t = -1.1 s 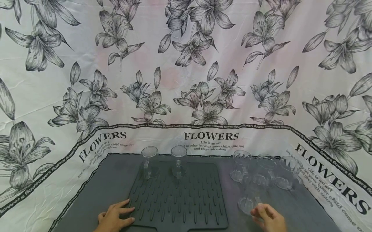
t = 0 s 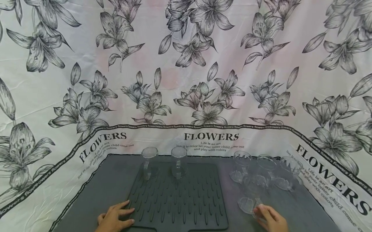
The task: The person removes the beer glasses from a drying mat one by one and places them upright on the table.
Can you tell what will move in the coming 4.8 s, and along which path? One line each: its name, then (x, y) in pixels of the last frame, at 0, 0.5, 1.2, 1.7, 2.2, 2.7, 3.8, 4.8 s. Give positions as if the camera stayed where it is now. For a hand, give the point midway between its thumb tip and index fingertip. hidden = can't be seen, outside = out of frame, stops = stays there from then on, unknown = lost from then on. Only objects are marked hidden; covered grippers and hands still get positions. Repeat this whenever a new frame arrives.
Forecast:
right hand: (259, 202) (277, 200) (275, 201) (251, 192) (228, 181) (211, 176) (187, 166) (179, 166)

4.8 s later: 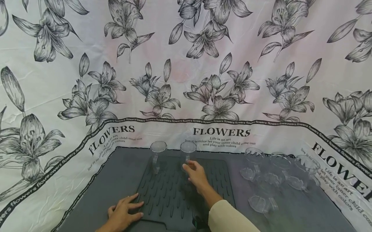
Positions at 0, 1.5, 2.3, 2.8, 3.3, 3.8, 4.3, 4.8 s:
clear beer mug: (188, 157) (203, 158) (223, 166) (228, 170) (232, 171) (235, 173) (236, 173) (233, 176)
right hand: (188, 162) (206, 165) (226, 177) (237, 179) (232, 184) (230, 189) (228, 190) (226, 194)

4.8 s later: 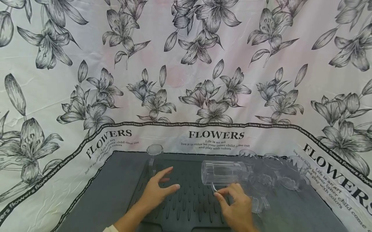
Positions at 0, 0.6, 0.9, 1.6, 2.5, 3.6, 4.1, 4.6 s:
clear beer mug: (224, 174) (214, 176) (209, 178) (206, 176) (203, 176) (256, 170) (286, 173) (299, 180)
left hand: (179, 174) (199, 170) (197, 172) (194, 173) (195, 184) (166, 198) (153, 203) (147, 209)
right hand: (219, 193) (211, 198) (207, 201) (222, 186) (219, 184) (271, 189) (300, 193) (311, 198)

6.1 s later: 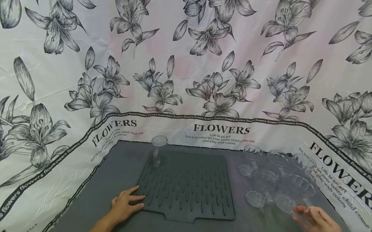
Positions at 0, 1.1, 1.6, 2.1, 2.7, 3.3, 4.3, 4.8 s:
right hand: (311, 209) (304, 211) unknown

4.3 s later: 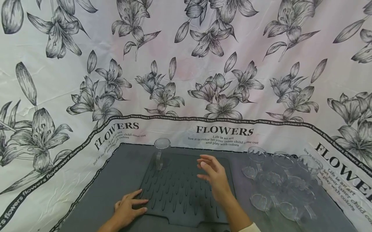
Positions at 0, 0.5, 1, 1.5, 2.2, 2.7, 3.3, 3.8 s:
right hand: (204, 159) (189, 159) (177, 160) (171, 163) (165, 163) (162, 163) (158, 161) (159, 161)

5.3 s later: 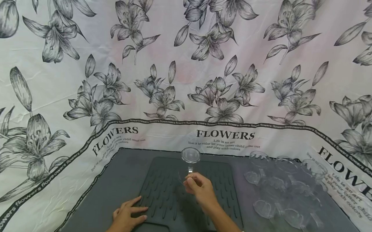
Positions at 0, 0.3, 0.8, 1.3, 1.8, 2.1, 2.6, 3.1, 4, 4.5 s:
clear beer mug: (189, 167) (199, 172) (217, 180) (232, 175) (238, 175) (241, 179) (242, 180) (243, 181) (230, 185) (226, 187)
left hand: (151, 212) (151, 211) (152, 212) (152, 212) (152, 212) (152, 213) (152, 212) (154, 207) (207, 174) (210, 177)
right hand: (189, 178) (199, 186) (220, 194) (235, 190) (235, 191) (234, 195) (235, 198) (235, 200) (224, 207) (222, 210)

